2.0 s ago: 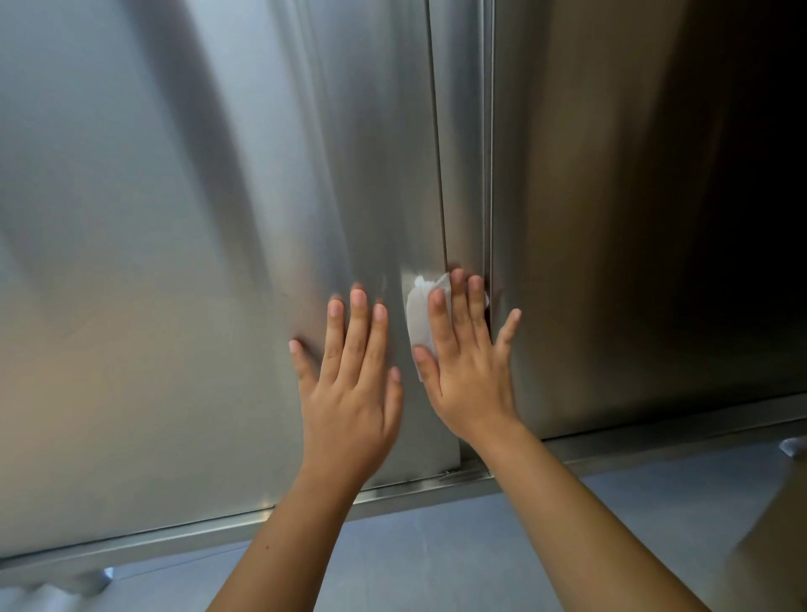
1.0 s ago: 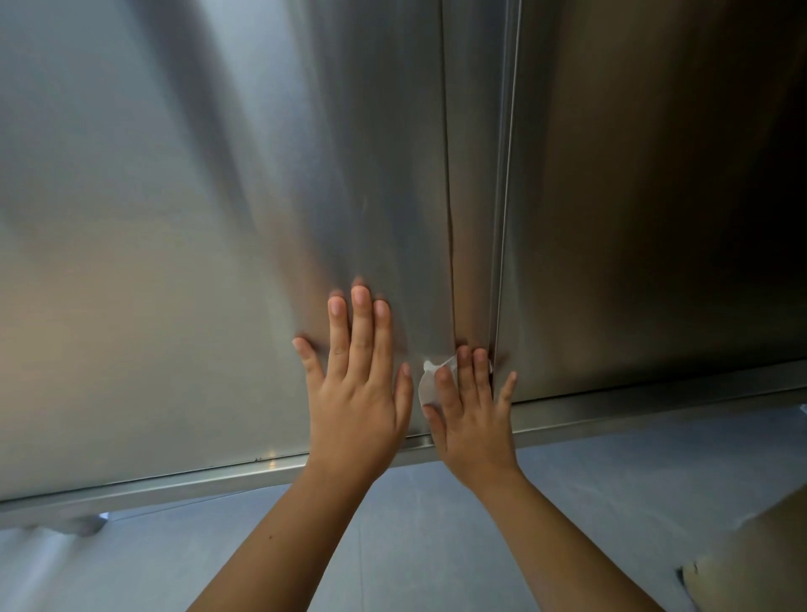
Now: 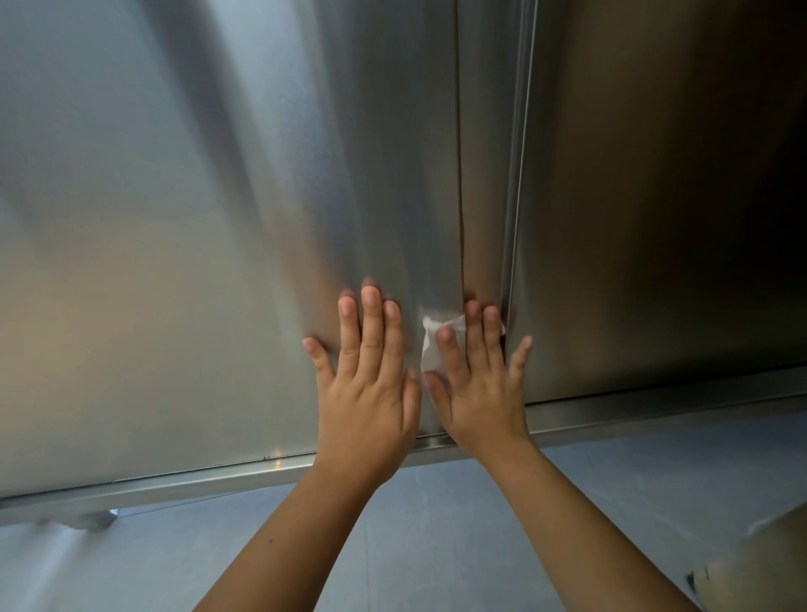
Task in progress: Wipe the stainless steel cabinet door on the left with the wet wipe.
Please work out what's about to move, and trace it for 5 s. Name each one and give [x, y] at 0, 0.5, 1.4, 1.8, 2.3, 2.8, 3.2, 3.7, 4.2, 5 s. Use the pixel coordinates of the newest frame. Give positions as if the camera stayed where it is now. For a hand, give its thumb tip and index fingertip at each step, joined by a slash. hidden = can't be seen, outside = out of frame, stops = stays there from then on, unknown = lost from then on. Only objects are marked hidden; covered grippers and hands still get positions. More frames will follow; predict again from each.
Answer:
white wet wipe: [444, 343] [442, 319] [443, 387] [439, 323] [418, 152] [423, 129] [440, 150] [434, 178] [474, 212] [576, 136]
left hand: [407, 362]/[378, 291] [412, 362]/[377, 292] [399, 368]/[383, 297] [385, 359]/[376, 278] [364, 296]/[334, 208] [370, 280]/[333, 184] [388, 276]/[357, 177] [395, 278]/[365, 180] [417, 260]/[395, 141] [460, 109]/[449, 83]
right hand: [430, 364]/[456, 316] [430, 344]/[457, 291] [438, 400]/[460, 352] [427, 346]/[460, 285] [401, 189]/[443, 75] [431, 193]/[459, 71] [487, 217]/[464, 129] [430, 209]/[452, 148] [490, 225]/[486, 176] [609, 144]/[608, 101]

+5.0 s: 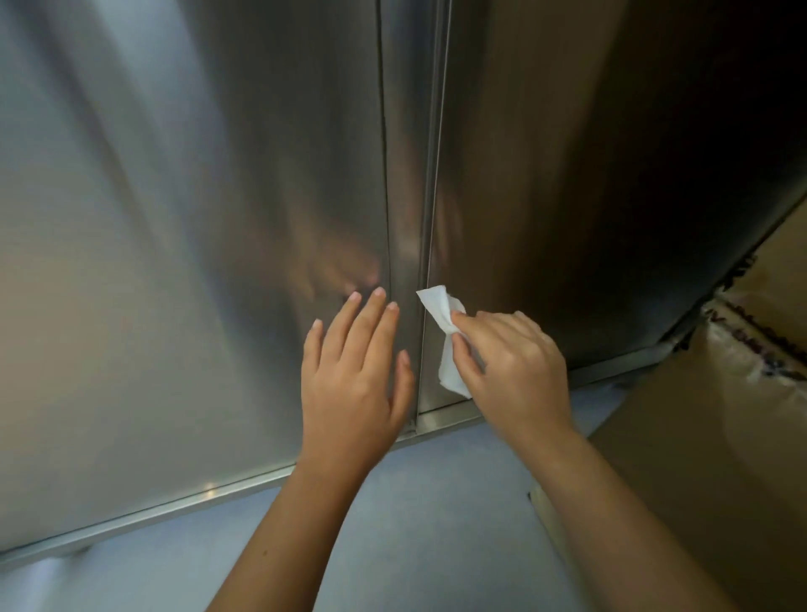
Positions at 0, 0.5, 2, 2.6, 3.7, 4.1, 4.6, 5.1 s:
white wet wipe: [449, 334] [486, 202] hidden hidden hidden hidden hidden hidden
left hand: [396, 346]/[387, 307] [394, 233]/[385, 182] unknown
right hand: [463, 341]/[462, 319] [515, 224]/[516, 180] unknown

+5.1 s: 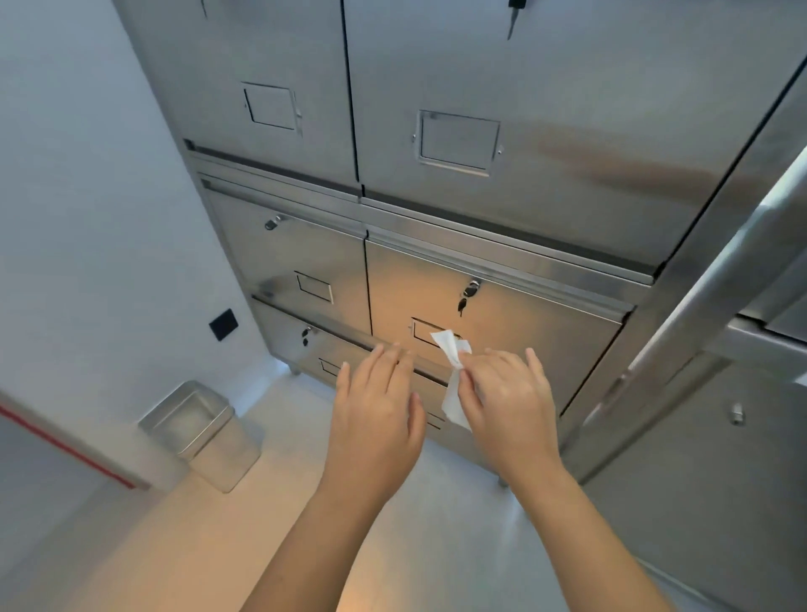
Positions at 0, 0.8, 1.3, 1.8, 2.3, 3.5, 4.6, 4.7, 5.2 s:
white wet wipe: [455, 374] [385, 290] [416, 330] [430, 371] [430, 384] [430, 381] [466, 402] [476, 405] [504, 415]
left hand: [407, 407]/[406, 361] [344, 295]/[355, 274] [391, 335]/[403, 317] [413, 370]/[423, 351] [420, 380]/[423, 357] [416, 382]/[419, 364] [442, 401]/[450, 383] [444, 403]/[453, 386] [450, 407]/[459, 389]
right hand: [472, 365]/[465, 363] [397, 292]/[396, 283] [425, 333]/[425, 326] [435, 371]/[438, 368] [435, 386]/[437, 380] [435, 383]/[435, 374] [459, 407]/[475, 395] [465, 410]/[483, 398] [492, 420]/[509, 408]

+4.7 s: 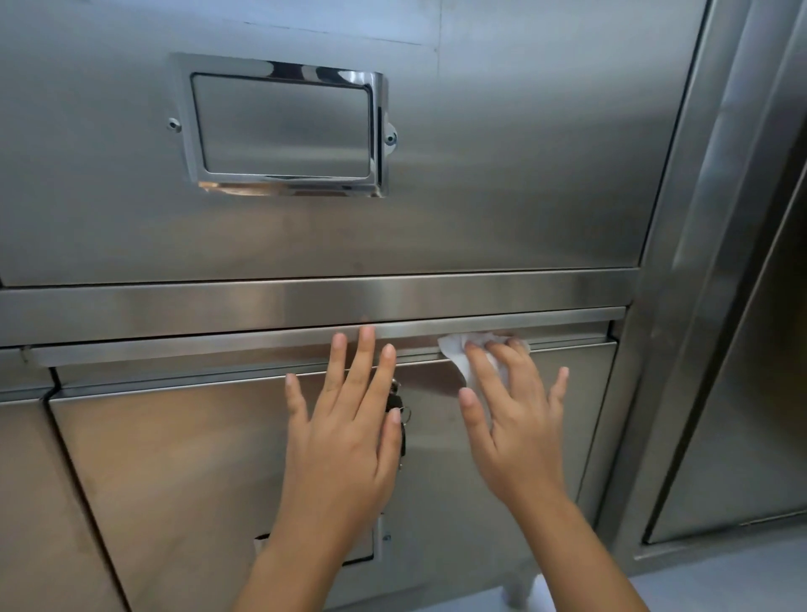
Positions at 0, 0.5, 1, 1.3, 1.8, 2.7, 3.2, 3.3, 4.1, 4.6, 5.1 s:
white wet wipe: [473, 357] [534, 352] [553, 353] [581, 349] [522, 353] [493, 354] [382, 360] [365, 361] [292, 369] [218, 379] [111, 383]
left hand: [392, 403]/[386, 346] [410, 408]/[403, 352] [415, 412]/[405, 353] [413, 411]/[404, 353] [414, 408]/[400, 349] [372, 406]/[358, 345] [298, 403]/[280, 334] [286, 392]/[267, 325] [123, 412]/[112, 340] [83, 413]/[72, 341] outside
right hand: [465, 375]/[465, 345] [522, 377]/[523, 341] [539, 377]/[539, 338] [562, 371]/[567, 336] [508, 387]/[513, 340] [468, 381]/[479, 343] [349, 389]/[375, 359] [322, 397]/[355, 362] [259, 413]/[286, 361] [200, 423]/[214, 366] [73, 440]/[99, 375]

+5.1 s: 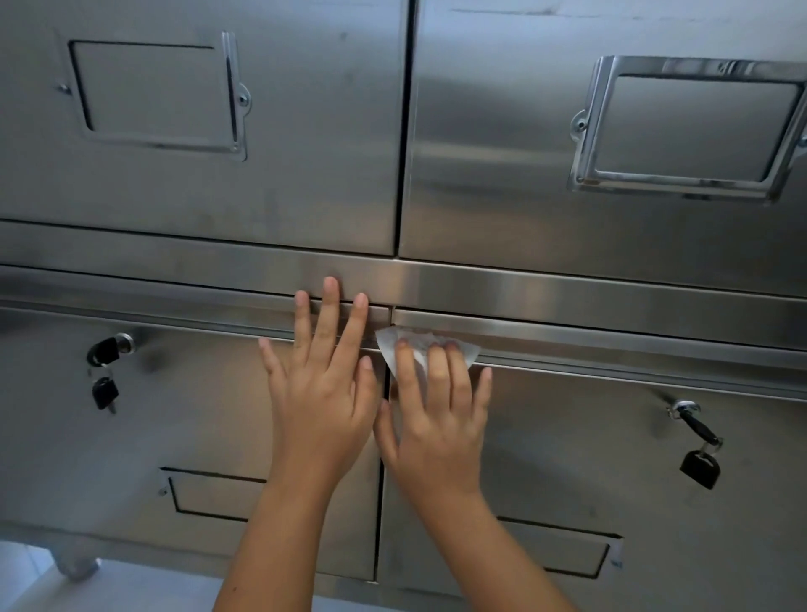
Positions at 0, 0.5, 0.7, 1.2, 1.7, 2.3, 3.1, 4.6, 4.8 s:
white wet wipe: [422, 348] [420, 346] [413, 347] [414, 354] [422, 324] [471, 324] [600, 338] [737, 360] [759, 368]
left hand: [363, 354]/[355, 292] [367, 350]/[356, 288] [363, 351]/[357, 287] [366, 356]/[356, 287] [366, 353]/[358, 288] [374, 354]/[355, 287] [474, 363]/[463, 295] [642, 402]/[623, 332] [645, 406]/[626, 338]
right hand: [394, 389]/[414, 339] [397, 392]/[412, 339] [406, 393]/[409, 336] [403, 403]/[393, 351] [396, 394]/[417, 328] [436, 389]/[451, 323] [517, 394]/[570, 327] [692, 416]/[696, 337] [730, 422]/[714, 350]

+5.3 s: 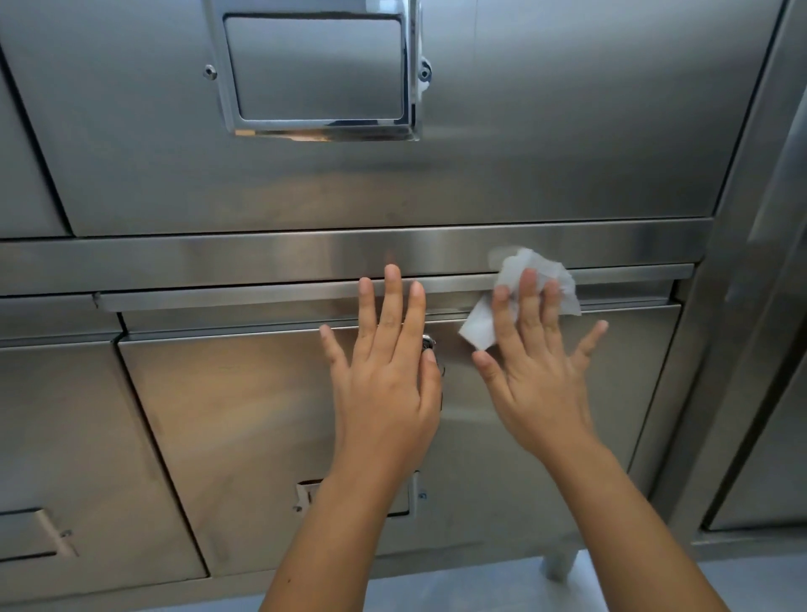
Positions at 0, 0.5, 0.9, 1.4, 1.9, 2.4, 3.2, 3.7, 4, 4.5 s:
white wet wipe: [522, 293] [654, 290] [622, 290] [608, 288] [465, 293] [363, 283] [147, 298] [53, 313] [34, 312] outside
left hand: [426, 344]/[410, 277] [453, 355]/[435, 294] [458, 357]/[440, 292] [450, 358]/[433, 293] [371, 369]/[344, 306] [259, 384]/[233, 319] [57, 384]/[19, 318] [17, 377]/outside [0, 375]/outside outside
right hand: [476, 340]/[500, 283] [595, 326]/[631, 271] [577, 333]/[609, 276] [556, 332]/[588, 274] [442, 332]/[450, 282] [304, 356]/[338, 285] [134, 382]/[122, 305] [70, 391]/[36, 323] [54, 384]/[24, 322] outside

